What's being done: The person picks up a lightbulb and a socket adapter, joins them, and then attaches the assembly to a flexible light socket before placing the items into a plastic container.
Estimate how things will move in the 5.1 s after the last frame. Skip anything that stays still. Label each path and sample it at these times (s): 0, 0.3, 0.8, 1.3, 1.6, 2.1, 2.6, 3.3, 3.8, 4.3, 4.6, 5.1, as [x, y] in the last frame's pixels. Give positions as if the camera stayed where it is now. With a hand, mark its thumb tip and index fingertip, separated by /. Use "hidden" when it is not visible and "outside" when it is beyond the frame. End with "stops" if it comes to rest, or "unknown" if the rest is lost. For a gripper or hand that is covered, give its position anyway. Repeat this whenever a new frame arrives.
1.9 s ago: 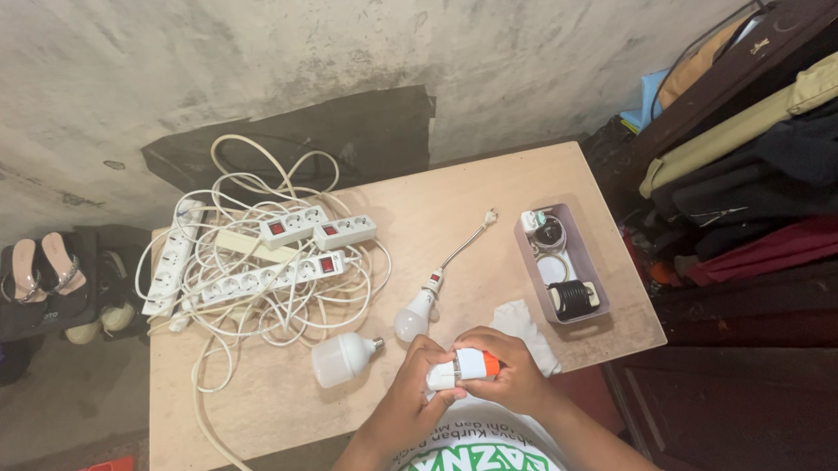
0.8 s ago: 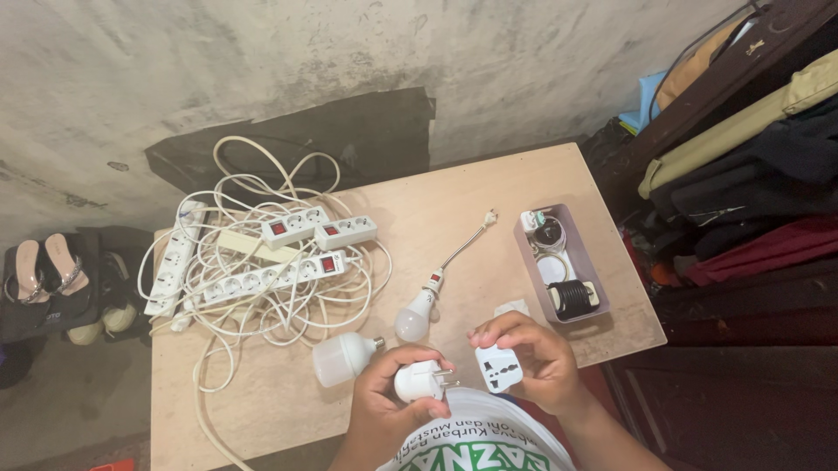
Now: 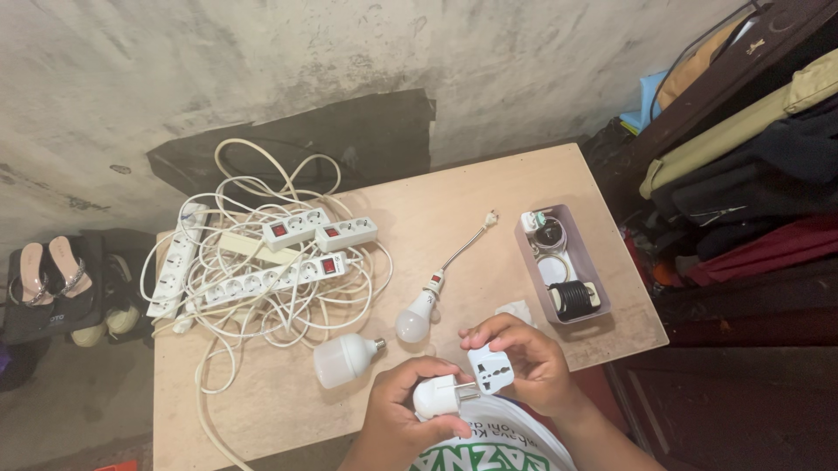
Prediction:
white plug adapter: [436, 396] [435, 391] [437, 375] [440, 376] [438, 378] [440, 376] [442, 368] [439, 354] [421, 353] [396, 346] [429, 358] [484, 338]
orange and white travel adapter: [491, 369] [487, 366] [482, 375] [481, 378] [480, 382] [480, 381] [478, 376] [474, 347] [458, 344] [431, 349] [444, 327] [505, 310]
left hand: [466, 432]/[453, 377] [472, 417]/[447, 374] [467, 388]/[457, 368] [465, 383]/[455, 373] [460, 388]/[455, 376] [461, 382]/[459, 373] [461, 372]/[457, 361] [435, 354]/[453, 342] [440, 375]/[434, 336] [388, 330]/[420, 347] [404, 332]/[433, 384] [468, 314]/[485, 359]
right hand: [488, 390]/[492, 347] [483, 387]/[489, 350] [483, 383]/[469, 362] [459, 397]/[467, 360] [459, 400]/[461, 364] [460, 401]/[463, 361] [460, 392]/[463, 355] [476, 374]/[461, 329] [466, 352]/[453, 332] [434, 376]/[435, 337] [454, 343]/[448, 325] [504, 334]/[502, 301]

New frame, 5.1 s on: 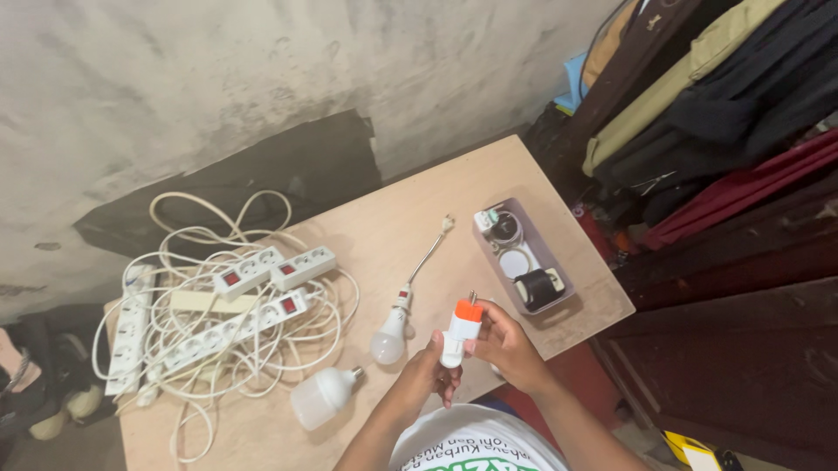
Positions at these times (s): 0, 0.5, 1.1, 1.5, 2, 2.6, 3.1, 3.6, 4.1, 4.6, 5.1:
white plug adapter: [452, 351] [503, 309] [520, 240] [516, 223] hidden hidden hidden hidden hidden hidden hidden
orange and white travel adapter: [466, 319] [511, 281] [533, 226] [519, 214] [511, 212] stops
left hand: [432, 330]/[458, 370] [482, 294]/[514, 322] [440, 309]/[468, 325] [434, 304]/[462, 319] [434, 304]/[460, 317] [430, 307]/[455, 320] [430, 309]/[455, 322] [435, 313]/[456, 325] stops
right hand: [468, 344]/[463, 311] [521, 290]/[509, 273] [528, 238]/[531, 221] [521, 223]/[520, 204] [519, 220]/[510, 204] stops

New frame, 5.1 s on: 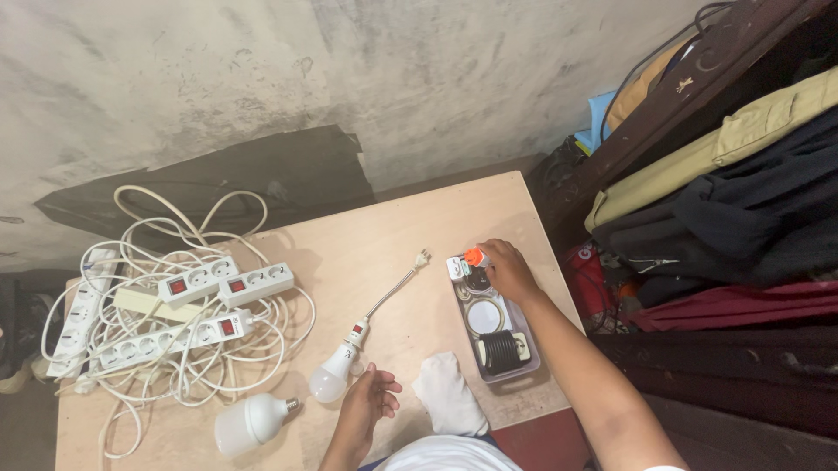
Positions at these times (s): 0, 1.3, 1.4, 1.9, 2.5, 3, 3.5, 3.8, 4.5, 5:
white plug adapter: hidden [473, 292] [460, 315] [454, 330] [471, 315] [465, 318] [473, 314] [482, 280] [490, 255] [490, 254]
orange and white travel adapter: [477, 258] [489, 274] [478, 293] [469, 313] [488, 299] [485, 300] [504, 286] [513, 265] [505, 250] [504, 251]
left hand: [370, 366]/[390, 381] [421, 374]/[408, 355] [438, 369]/[414, 333] [466, 334]/[451, 328] [480, 313]/[468, 308] [475, 317]/[465, 312] [484, 321]/[474, 306] [490, 295]/[486, 273] [488, 271]/[486, 254] [485, 273]/[484, 253]
right hand: [491, 267]/[479, 246] [487, 286]/[491, 261] [475, 305]/[472, 291] [452, 318]/[457, 319] [471, 299]/[475, 301] [467, 301]/[472, 304] [488, 284]/[492, 288] [506, 274]/[511, 259] [505, 259]/[502, 240] [506, 259]/[501, 243]

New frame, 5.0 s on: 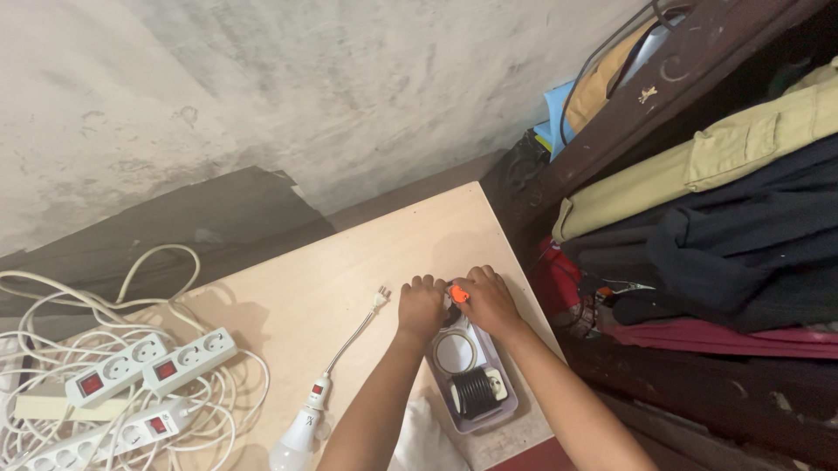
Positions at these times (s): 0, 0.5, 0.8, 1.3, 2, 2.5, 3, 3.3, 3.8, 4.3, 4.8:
left hand: [443, 313]/[439, 292] [433, 326]/[422, 292] [431, 324]/[421, 296] [431, 323]/[424, 296] [433, 321]/[426, 301] [432, 320]/[426, 300] [439, 324]/[434, 289] [439, 309]/[439, 297] [436, 309]/[437, 304] [436, 306]/[439, 301] [438, 322]/[431, 283]
right hand: [461, 302]/[455, 285] [452, 316]/[449, 288] [450, 306]/[449, 291] [447, 314]/[443, 294] [453, 313]/[441, 297] [446, 312]/[441, 293] [449, 315]/[444, 290] [453, 331]/[444, 287] [459, 304]/[453, 288] [459, 304]/[453, 289] [459, 306]/[453, 280]

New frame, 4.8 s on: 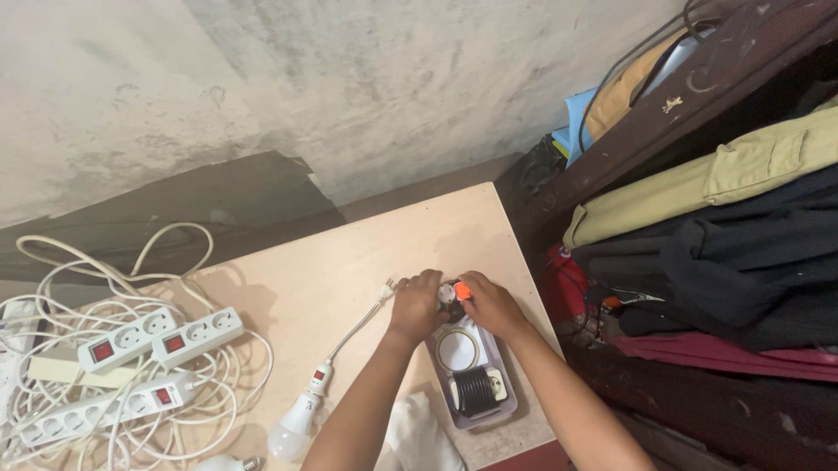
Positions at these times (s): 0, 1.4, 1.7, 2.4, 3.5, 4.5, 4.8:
left hand: [443, 317]/[439, 277] [440, 302]/[441, 295] [440, 304]/[443, 296] [455, 317]/[433, 274] [358, 421]/[349, 391] [239, 463]/[237, 446] [219, 469]/[217, 451]
right hand: [464, 302]/[461, 276] [461, 300]/[459, 282] [461, 298]/[461, 282] [466, 308]/[472, 273] [419, 378]/[432, 338] [319, 388]/[342, 366] [309, 372]/[335, 379]

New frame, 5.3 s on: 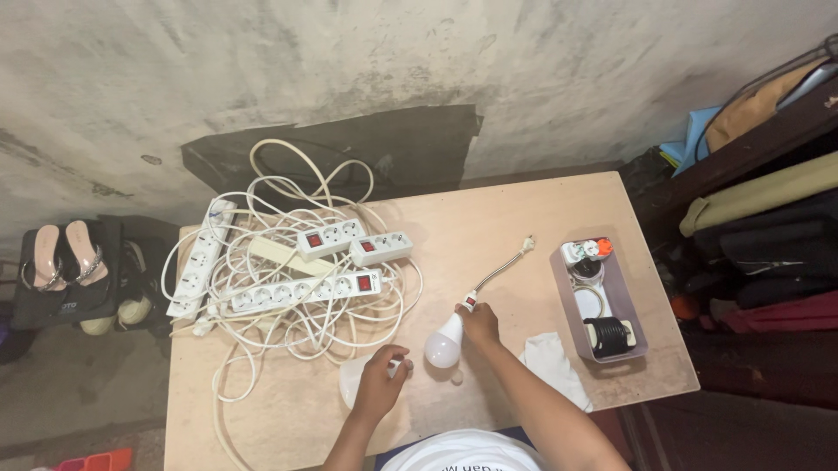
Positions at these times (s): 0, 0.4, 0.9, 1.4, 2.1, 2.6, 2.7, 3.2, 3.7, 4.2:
flexible gooseneck light socket: [492, 275] [483, 278] [525, 275] [533, 286] [524, 279] [538, 285] [538, 286] [546, 295] [543, 293] [532, 288]
round white LED bulb: [445, 343] [451, 360] [478, 353] [485, 358] [475, 361] [472, 362] [466, 368] [480, 349] [481, 353] [471, 373]
left hand: [409, 361]/[406, 351] [445, 338]/[440, 327] [489, 372]/[470, 343] [489, 379]/[477, 352] [484, 381]/[472, 347] [475, 380]/[465, 344] [478, 383]/[466, 348] [486, 372]/[472, 344] [481, 365]/[476, 348] [489, 378]/[478, 345]
right hand: [456, 304]/[468, 313] [464, 314]/[464, 315] [494, 309]/[494, 300] [488, 313]/[496, 311] [494, 317]/[494, 304] [493, 313]/[498, 311] [492, 317]/[497, 314] [496, 314]/[503, 310] [497, 316]/[504, 310] [494, 323]/[495, 314]

